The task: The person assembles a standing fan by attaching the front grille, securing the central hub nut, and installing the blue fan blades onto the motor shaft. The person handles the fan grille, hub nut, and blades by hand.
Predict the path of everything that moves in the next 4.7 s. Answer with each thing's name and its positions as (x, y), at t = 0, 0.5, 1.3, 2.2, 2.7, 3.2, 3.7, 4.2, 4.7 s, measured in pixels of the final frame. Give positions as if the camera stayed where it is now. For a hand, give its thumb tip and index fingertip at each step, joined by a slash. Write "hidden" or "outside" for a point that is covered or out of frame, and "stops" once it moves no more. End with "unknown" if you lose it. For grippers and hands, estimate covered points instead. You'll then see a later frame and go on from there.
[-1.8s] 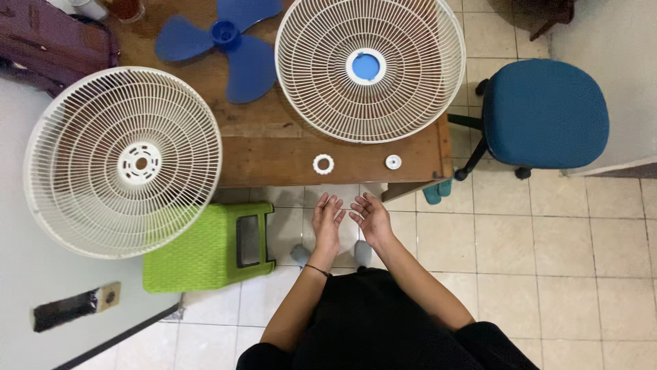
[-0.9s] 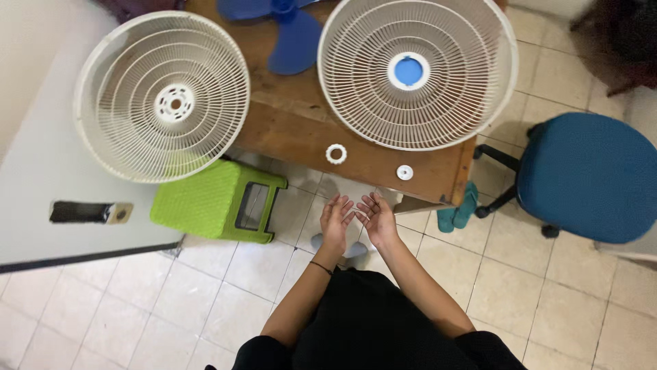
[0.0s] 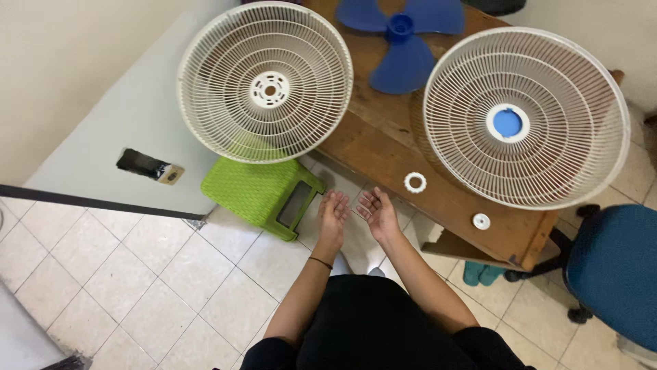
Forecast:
white fan grille with slotted hub: (270, 90) (270, 90) (315, 53) (276, 186) (277, 268) outside outside outside outside
left hand: (332, 196)/(333, 191) (307, 139)/(307, 143) (334, 125)/(326, 129) (353, 251)/(334, 256) (367, 323)/(349, 329) outside outside outside outside
right hand: (378, 191)/(373, 193) (366, 133)/(359, 133) (365, 106)/(367, 108) (366, 215)/(360, 210) (367, 269)/(361, 267) (371, 338)/(361, 332) outside outside outside

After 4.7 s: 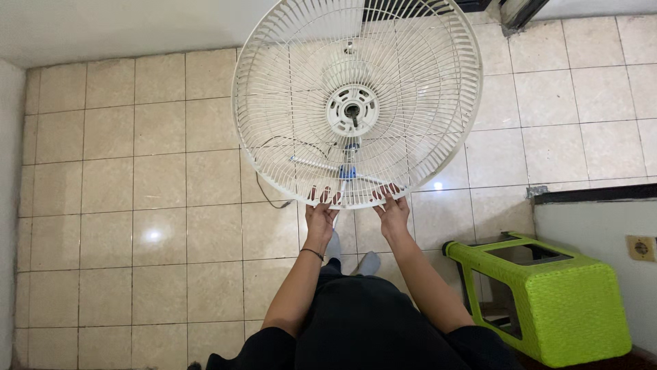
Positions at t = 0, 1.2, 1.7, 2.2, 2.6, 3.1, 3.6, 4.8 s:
white fan grille with slotted hub: (352, 110) (347, 96) (345, 91) (342, 87) (337, 80) (339, 84) (338, 84) (339, 78)
left hand: (328, 205)/(318, 189) (308, 181)/(297, 167) (307, 167)/(292, 171) (332, 93)/(340, 97) (334, 86)/(337, 91) (334, 88)/(336, 95) (317, 89)/(314, 103) (319, 71)/(307, 74)
right hand: (388, 195)/(390, 187) (365, 179)/(365, 172) (363, 162)/(366, 156) (362, 152)/(364, 147) (373, 155)/(381, 155) (362, 86)/(367, 83) (359, 82)/(363, 80) (354, 92)/(360, 81)

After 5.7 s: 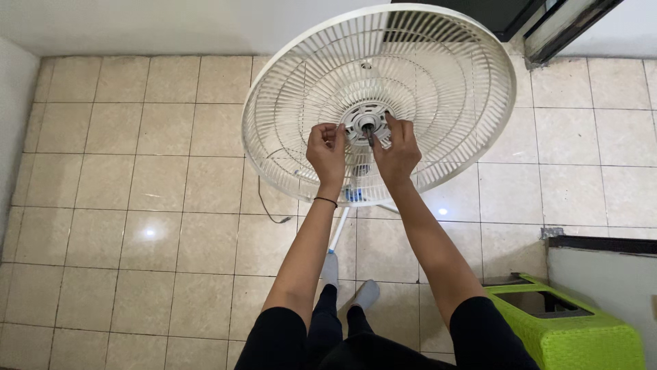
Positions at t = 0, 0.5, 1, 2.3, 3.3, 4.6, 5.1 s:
left hand: (342, 124)/(334, 128) (344, 134)/(333, 134) (345, 119)/(327, 113) (342, 122)/(337, 119) (343, 118)/(340, 114) (341, 148)/(340, 138) (347, 152)/(344, 136)
right hand: (373, 137)/(388, 115) (375, 133)/(389, 112) (378, 161)/(399, 143) (416, 173)/(420, 170) (410, 174)/(413, 174) (349, 150)/(367, 132) (356, 152)/(372, 127)

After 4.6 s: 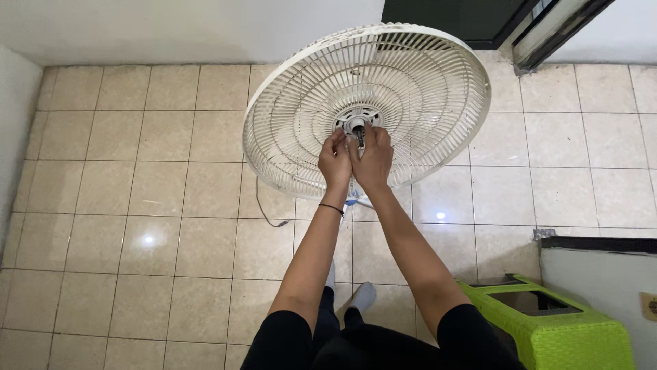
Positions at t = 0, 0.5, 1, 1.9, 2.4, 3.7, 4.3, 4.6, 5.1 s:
white fan grille with slotted hub: (358, 123) (359, 119) (358, 118) (430, 178) stops
left hand: (341, 139)/(340, 129) (347, 143)/(344, 128) (348, 143)/(343, 126) (363, 172)/(358, 157) (413, 238)/(411, 218) outside outside outside outside
right hand: (349, 139)/(366, 122) (356, 142)/(371, 117) (356, 143)/(371, 118) (376, 175)/(391, 155) (438, 249)/(458, 232) outside outside outside outside

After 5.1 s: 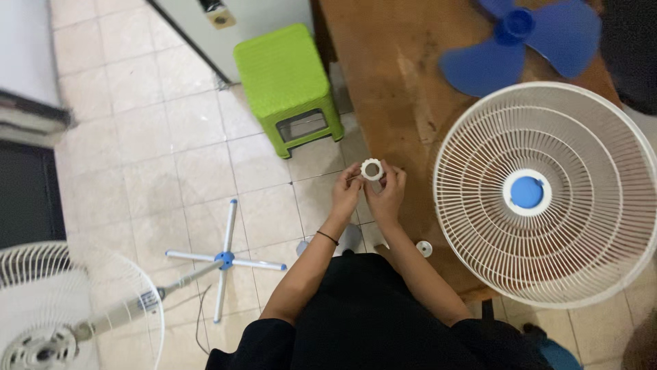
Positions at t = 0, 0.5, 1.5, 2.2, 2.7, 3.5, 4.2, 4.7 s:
white plastic ring nut: (372, 170) (286, 197) (93, 359) outside outside outside outside outside
left hand: (360, 179)/(357, 166) (289, 202)/(282, 193) (129, 341)/(117, 341) outside outside outside outside outside
right hand: (366, 180)/(383, 160) (291, 209)/(292, 183) (118, 353)/(94, 336) outside outside outside outside outside

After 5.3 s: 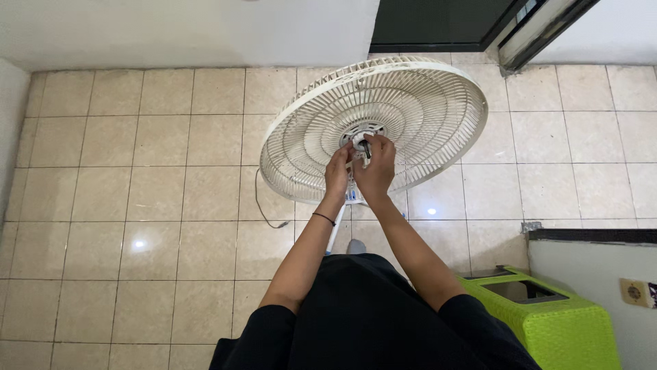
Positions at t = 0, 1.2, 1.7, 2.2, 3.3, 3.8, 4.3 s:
right hand: (360, 158)/(366, 137) (366, 136)/(372, 148) (379, 143)/(378, 148) (361, 140)/(378, 146) (359, 151)/(374, 134) (368, 139)/(373, 152) (365, 154)/(377, 138)

